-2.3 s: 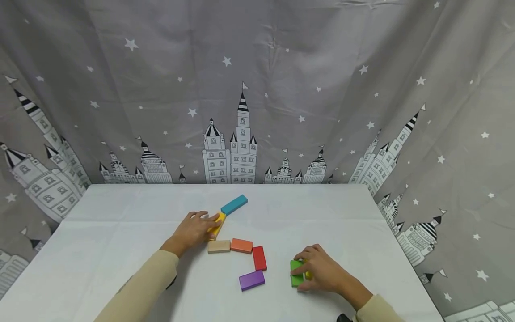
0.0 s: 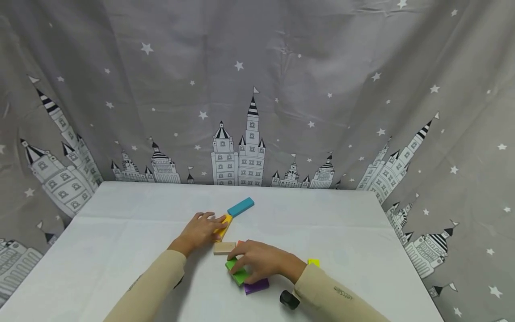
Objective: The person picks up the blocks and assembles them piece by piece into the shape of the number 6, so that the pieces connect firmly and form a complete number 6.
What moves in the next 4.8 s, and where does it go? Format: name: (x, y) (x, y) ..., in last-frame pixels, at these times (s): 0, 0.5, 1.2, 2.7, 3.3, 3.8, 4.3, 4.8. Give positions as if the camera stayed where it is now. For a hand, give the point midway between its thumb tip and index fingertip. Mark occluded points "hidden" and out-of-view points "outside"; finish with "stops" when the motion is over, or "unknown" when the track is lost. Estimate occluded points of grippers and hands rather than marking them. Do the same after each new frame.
green block: (237, 272) (227, 284) (227, 285) (229, 288) stops
right hand: (228, 278) (217, 289) (214, 294) (218, 296) (221, 290) (267, 268) (295, 275) (301, 277)

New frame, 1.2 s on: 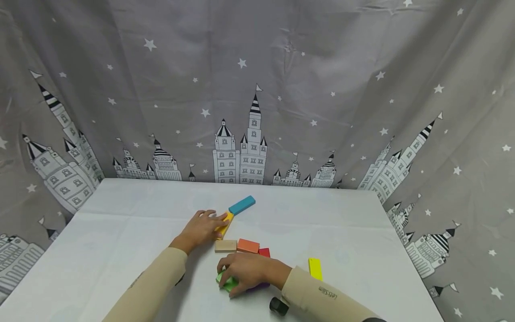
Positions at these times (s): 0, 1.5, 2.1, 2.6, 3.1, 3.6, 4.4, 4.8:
bright yellow block: (315, 269) (315, 269) (315, 269) (315, 269) (315, 271) (314, 270) (292, 261) (263, 257)
right hand: (215, 292) (219, 294) (222, 288) (268, 266) (296, 274) (302, 275) (280, 265) (252, 261)

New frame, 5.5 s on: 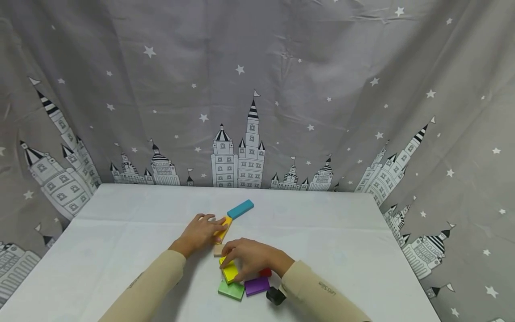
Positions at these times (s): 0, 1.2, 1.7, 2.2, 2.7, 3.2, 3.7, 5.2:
bright yellow block: (229, 269) (208, 278) stops
right hand: (217, 275) (195, 286) (193, 287) (194, 287) (195, 287) (198, 282) (208, 283) (215, 293)

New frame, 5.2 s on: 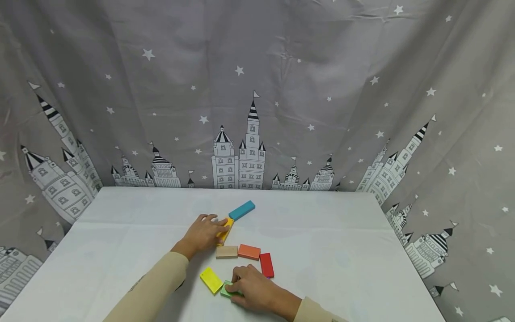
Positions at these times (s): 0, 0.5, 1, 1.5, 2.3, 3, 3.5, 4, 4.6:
bright yellow block: (212, 280) (212, 280) (212, 280) (214, 280) (214, 279) (211, 275) (209, 275) (208, 275) (206, 266)
left hand: (218, 235) (221, 235) (213, 258) (212, 283) (209, 287) (205, 284) (202, 279) (201, 279) (195, 267)

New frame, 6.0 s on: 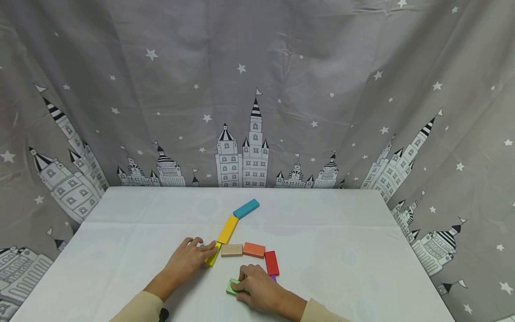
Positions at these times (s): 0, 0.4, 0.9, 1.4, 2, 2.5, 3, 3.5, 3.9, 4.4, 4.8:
green block: (235, 288) (235, 288) (235, 288) (235, 288) (235, 288) (238, 288) (235, 291) (216, 290) (208, 283) (205, 279) (205, 279)
left hand: (202, 254) (203, 254) (204, 254) (206, 254) (214, 246) stops
right hand: (223, 292) (223, 291) (223, 291) (223, 292) (223, 291) (223, 294) (224, 297) (204, 296) (195, 291) (192, 286) (191, 286)

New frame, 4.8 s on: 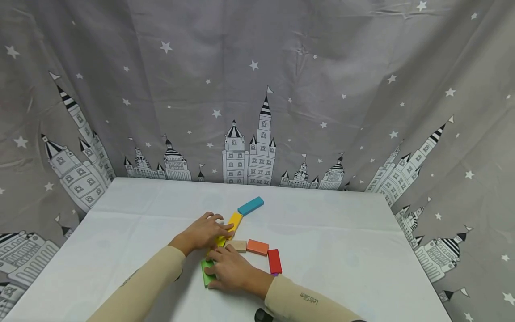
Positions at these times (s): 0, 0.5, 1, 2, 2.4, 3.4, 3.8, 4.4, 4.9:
purple block: (276, 275) (270, 277) (264, 280) (264, 283) (255, 288) (226, 291) stops
right hand: (196, 280) (199, 279) (240, 283) (250, 288) (240, 292) (211, 297) (207, 298) (206, 297) (216, 287)

